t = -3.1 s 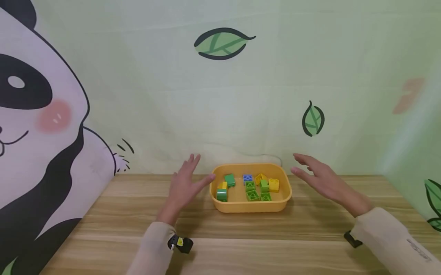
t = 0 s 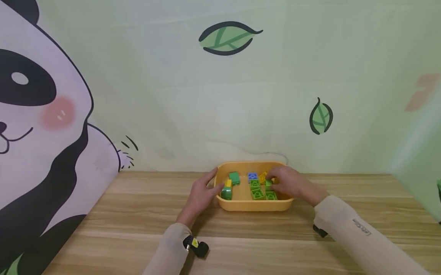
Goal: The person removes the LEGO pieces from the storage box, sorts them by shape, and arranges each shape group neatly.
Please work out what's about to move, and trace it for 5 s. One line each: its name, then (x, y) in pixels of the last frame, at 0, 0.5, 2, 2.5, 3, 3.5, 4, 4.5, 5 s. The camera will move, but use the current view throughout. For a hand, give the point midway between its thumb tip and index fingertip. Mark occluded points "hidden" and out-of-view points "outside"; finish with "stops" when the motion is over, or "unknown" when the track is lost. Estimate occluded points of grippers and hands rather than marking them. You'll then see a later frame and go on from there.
lime green square brick: (269, 185) (267, 180) (250, 194) (243, 203) (238, 209) (226, 221) (226, 225) stops
right hand: (261, 180) (260, 175) (246, 188) (237, 196) (232, 202) (220, 215) (220, 218) stops

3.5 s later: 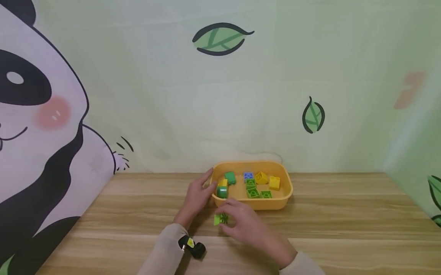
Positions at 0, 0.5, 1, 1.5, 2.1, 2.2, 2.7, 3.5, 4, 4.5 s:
lime green square brick: (220, 219) (221, 224) (221, 226) stops
right hand: (215, 214) (215, 217) (213, 220) (215, 219) (216, 220) (217, 219) (224, 198) (244, 178) (247, 178) (248, 183)

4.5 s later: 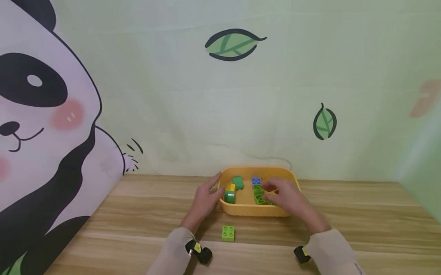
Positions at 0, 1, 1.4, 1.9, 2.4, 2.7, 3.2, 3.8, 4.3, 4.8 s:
lime green square brick: (261, 199) (261, 199) (261, 197) (262, 186) (260, 185) (260, 186) (265, 190) (264, 196) (261, 207) (259, 214)
right hand: (256, 188) (254, 195) (253, 193) (255, 182) (253, 182) (254, 182) (258, 187) (257, 193) (254, 203) (253, 208)

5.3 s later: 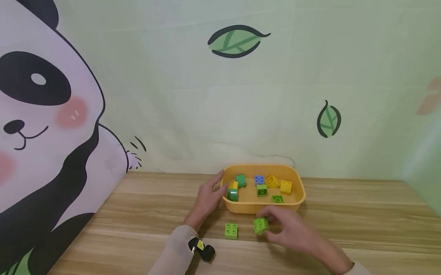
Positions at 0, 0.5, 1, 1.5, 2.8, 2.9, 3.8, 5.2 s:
lime green square brick: (260, 225) (255, 228) (249, 231) stops
right hand: (254, 219) (249, 222) (246, 224) (245, 226) (247, 222) (247, 219) (259, 186) (258, 181)

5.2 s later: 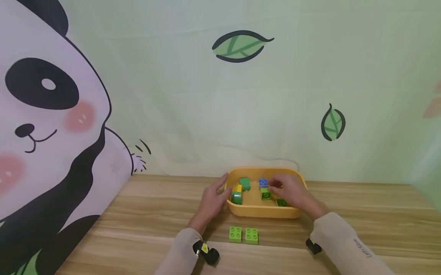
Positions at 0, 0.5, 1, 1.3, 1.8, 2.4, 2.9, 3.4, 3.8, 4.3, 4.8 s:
lime green square brick: (265, 194) (266, 194) (265, 195) (264, 195) (265, 197) (266, 187) (270, 189) (272, 201) (273, 213) (275, 224) (271, 232)
right hand: (261, 183) (261, 186) (260, 188) (259, 190) (259, 191) (260, 182) (265, 186) (266, 197) (268, 207) (268, 218) (264, 226)

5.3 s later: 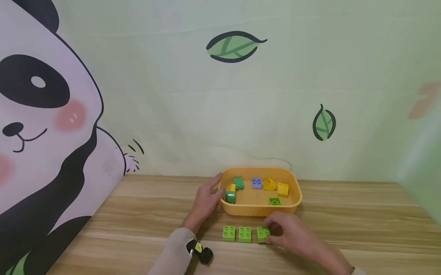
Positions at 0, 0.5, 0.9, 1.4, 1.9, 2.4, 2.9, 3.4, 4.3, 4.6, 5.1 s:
lime green square brick: (274, 202) (274, 202) (274, 202) (274, 202) (274, 202) (274, 202) (274, 202) (274, 202) (274, 199) (273, 197) (272, 186)
right hand: (256, 228) (256, 229) (256, 230) (257, 229) (258, 222) (262, 201) (265, 192) (265, 193) (262, 194) (261, 191) (262, 182)

